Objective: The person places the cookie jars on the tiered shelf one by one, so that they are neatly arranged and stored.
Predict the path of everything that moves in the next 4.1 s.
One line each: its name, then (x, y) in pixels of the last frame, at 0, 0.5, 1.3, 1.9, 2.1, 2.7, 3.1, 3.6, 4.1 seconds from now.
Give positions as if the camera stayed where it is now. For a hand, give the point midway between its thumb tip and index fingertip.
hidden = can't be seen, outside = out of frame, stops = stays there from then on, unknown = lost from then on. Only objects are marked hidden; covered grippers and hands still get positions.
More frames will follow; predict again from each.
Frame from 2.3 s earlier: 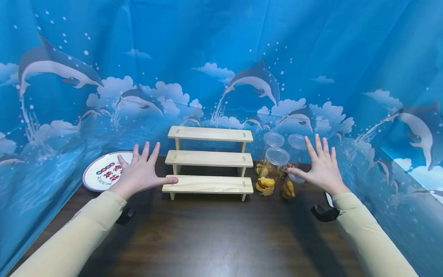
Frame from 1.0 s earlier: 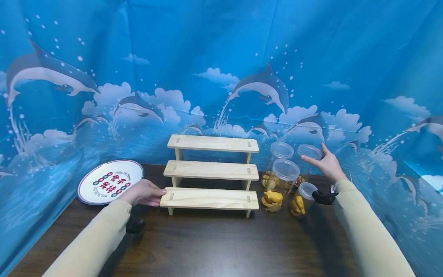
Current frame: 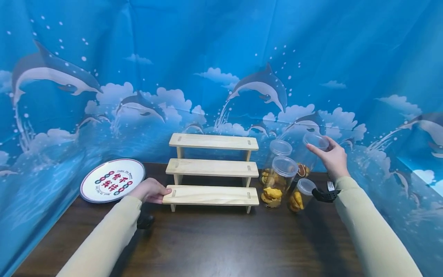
tall clear jar with heart cookie: (309, 155) (316, 138) (283, 115) (240, 112) (227, 110) (195, 112) stops
right hand: (313, 140) (323, 116) (289, 89) (242, 84) (227, 83) (192, 86) (191, 87) (201, 90) (230, 97)

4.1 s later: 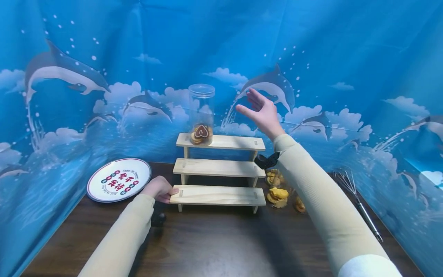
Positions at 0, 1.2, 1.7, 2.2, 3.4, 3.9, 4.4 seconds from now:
tall clear jar with swirl cookies: (274, 174) (274, 174) (274, 174) (284, 155) (292, 147) (296, 133) (290, 120)
right hand: (240, 98) (295, 135) (289, 145) (286, 146) (298, 134) (304, 116) (297, 99)

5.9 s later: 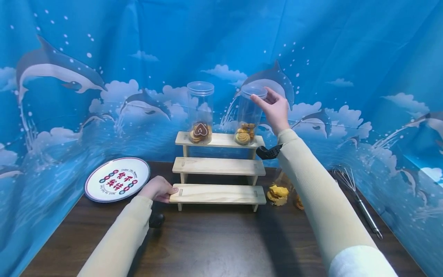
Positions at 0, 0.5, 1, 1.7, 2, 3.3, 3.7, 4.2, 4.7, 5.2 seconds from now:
tall clear jar with yellow cookies: (280, 189) (280, 189) (280, 189) (280, 189) (280, 189) (280, 189) (291, 182) (291, 179) (297, 168) (295, 155)
right hand: (254, 92) (255, 91) (259, 93) (282, 118) (291, 134) (290, 163) (290, 163) (293, 158) (299, 147) (299, 132)

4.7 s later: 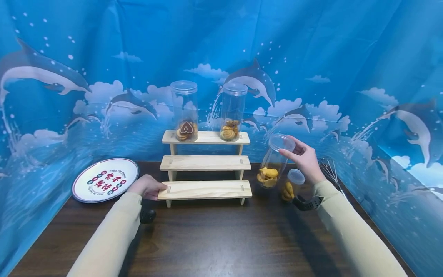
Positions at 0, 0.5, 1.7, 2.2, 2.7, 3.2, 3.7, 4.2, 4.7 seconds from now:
tall clear jar with yellow cookies: (275, 161) (271, 148) (210, 140) (196, 141) stops
right hand: (280, 142) (278, 127) (210, 117) (194, 120) (192, 118) unknown

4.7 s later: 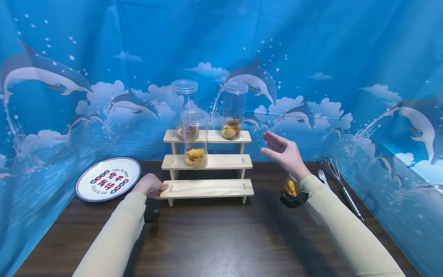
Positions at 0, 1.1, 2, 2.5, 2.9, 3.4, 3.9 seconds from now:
small clear jar with yellow cookies: (291, 185) (291, 185) (295, 181) (293, 175) (286, 168) (265, 158) (243, 150)
right hand: (260, 140) (295, 171) (294, 173) (293, 167) (287, 160) (268, 149) (246, 140)

